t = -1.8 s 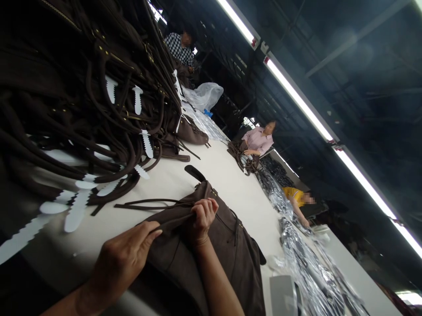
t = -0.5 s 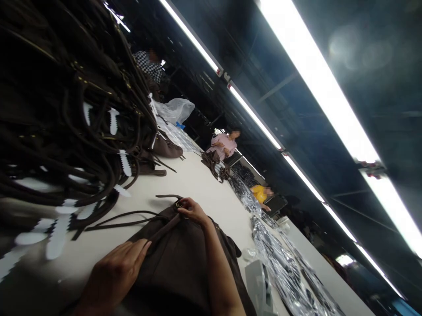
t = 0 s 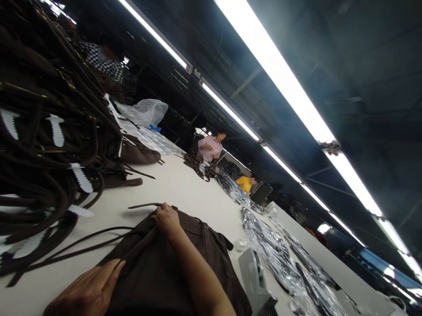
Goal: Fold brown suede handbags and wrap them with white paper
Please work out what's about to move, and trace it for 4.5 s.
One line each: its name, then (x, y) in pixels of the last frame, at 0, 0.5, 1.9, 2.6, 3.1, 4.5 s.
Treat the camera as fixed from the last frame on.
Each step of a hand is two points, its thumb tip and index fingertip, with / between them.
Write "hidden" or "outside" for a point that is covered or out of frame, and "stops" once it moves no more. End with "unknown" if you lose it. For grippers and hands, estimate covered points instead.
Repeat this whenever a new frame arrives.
brown suede handbag: (175, 268) (175, 278) (170, 282) (171, 282) (167, 282) (169, 270)
right hand: (151, 217)/(156, 213) (155, 219)/(157, 218) (159, 212)/(159, 216) (152, 229)/(146, 231) (155, 228)/(144, 232) (130, 209)/(137, 209)

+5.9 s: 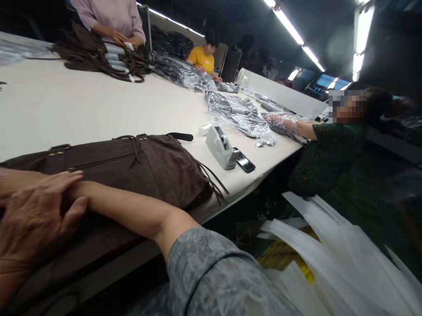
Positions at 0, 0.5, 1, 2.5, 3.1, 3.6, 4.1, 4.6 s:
brown suede handbag: hidden (144, 183) (149, 184) (139, 179) (123, 178) (122, 180) (117, 180) (108, 198)

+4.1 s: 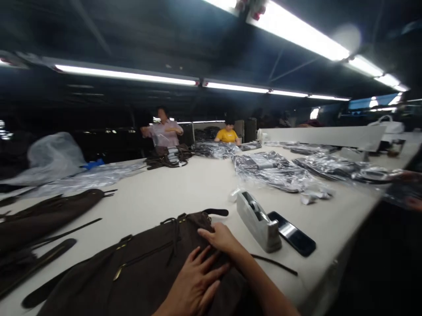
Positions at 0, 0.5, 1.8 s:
brown suede handbag: (148, 276) (137, 303) outside
left hand: (216, 283)/(231, 264) (218, 296)/(231, 271) (200, 282)/(199, 258)
right hand: (200, 229)/(206, 238) (211, 223)/(210, 225) (234, 296)/(226, 267)

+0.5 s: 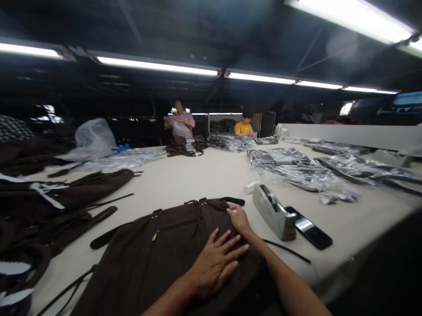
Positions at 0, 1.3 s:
brown suede handbag: (170, 259) (167, 269)
left hand: (236, 265)/(248, 248) (221, 253)/(219, 235)
right hand: (228, 208)/(227, 210) (249, 269)/(243, 246)

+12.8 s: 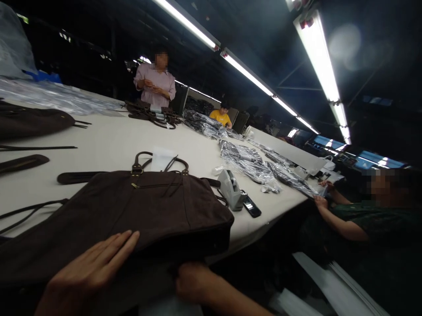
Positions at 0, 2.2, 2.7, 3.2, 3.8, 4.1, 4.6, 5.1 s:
brown suede handbag: (135, 219) hidden hidden hidden (125, 223) (119, 224) (127, 218) (127, 218)
white paper strip: (162, 162) (158, 156) (171, 141) (161, 147) (164, 198) (162, 203) (167, 202) (168, 201)
right hand: (170, 286)/(172, 287) (156, 159)/(159, 157) (171, 149)/(172, 150) (166, 162)/(167, 162) (178, 208)/(169, 208) (177, 215)/(165, 215) (179, 220)/(167, 222) (180, 223)/(166, 226)

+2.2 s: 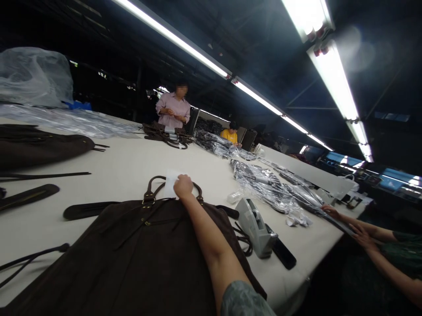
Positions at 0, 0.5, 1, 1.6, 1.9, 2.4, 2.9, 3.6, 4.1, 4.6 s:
brown suede handbag: hidden hidden hidden (127, 280) (120, 283) (131, 272) stops
white paper strip: (172, 183) (185, 166) (177, 176) (178, 242) (175, 251) (183, 252) (183, 248) (182, 252) outside (180, 282)
right hand: (170, 187)/(173, 184) (186, 174)/(186, 175) (182, 194)/(183, 193) (195, 256)/(183, 256) (194, 268)/(179, 269) (197, 279)/(182, 284) (198, 284)/(181, 292) outside outside (188, 268)/(197, 286)

